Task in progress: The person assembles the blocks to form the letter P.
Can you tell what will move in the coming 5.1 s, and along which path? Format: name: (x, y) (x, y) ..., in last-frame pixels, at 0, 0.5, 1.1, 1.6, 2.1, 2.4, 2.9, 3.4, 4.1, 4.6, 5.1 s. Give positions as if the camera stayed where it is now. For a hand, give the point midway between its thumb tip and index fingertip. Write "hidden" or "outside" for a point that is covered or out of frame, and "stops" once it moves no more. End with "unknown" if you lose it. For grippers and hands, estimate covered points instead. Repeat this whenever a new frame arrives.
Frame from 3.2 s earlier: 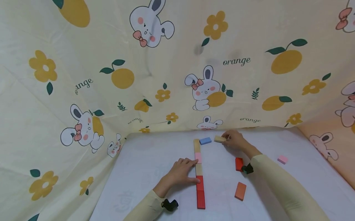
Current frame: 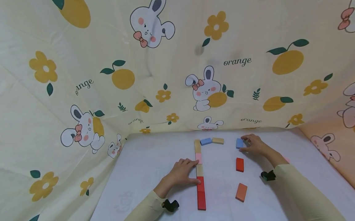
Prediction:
blue block: (240, 143) (237, 143) (229, 147) stops
right hand: (243, 144) (240, 144) (233, 147) (232, 148) (231, 148) (231, 148) (231, 148) (231, 148) (233, 146) (240, 158) (242, 164)

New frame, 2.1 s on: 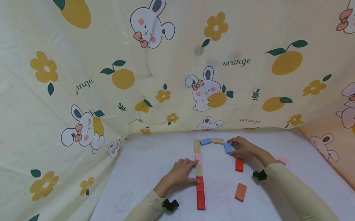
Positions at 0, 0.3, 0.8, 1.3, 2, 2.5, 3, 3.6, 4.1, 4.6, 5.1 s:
right hand: (231, 149) (231, 148) (231, 148) (231, 148) (232, 146) (240, 158) (241, 164) (241, 165) (243, 164) (262, 160) (280, 158)

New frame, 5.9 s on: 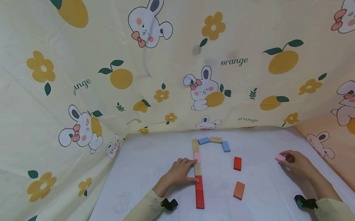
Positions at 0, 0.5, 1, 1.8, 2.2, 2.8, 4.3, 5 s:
small pink block: (281, 158) (267, 153) (250, 151) (227, 153) (217, 155) (208, 159) (203, 160) (203, 161)
right hand: (282, 158) (269, 153) (252, 152) (229, 153) (219, 157) (209, 160) (206, 161) (226, 160)

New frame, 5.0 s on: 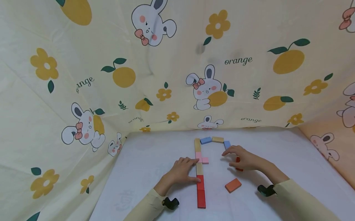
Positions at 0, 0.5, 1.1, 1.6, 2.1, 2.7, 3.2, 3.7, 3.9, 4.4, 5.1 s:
red block: (239, 163) (239, 163) (240, 164) (232, 161) (221, 160) (216, 160) stops
right hand: (228, 161) (240, 162) (240, 164) (234, 162) (223, 161) (218, 161) (217, 160) (217, 160) (217, 160) (217, 161) (221, 161)

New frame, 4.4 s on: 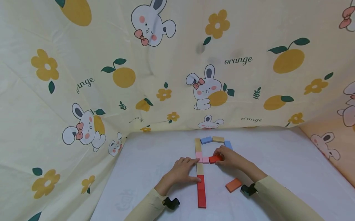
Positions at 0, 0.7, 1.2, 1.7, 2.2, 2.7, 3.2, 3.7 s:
orange block: (234, 185) (234, 185) (234, 185) (233, 185) (233, 183) (234, 171) (233, 160) (230, 157)
right hand: (217, 160) (222, 161) (230, 173) (235, 184) (236, 183) (236, 171) (236, 161) (232, 157)

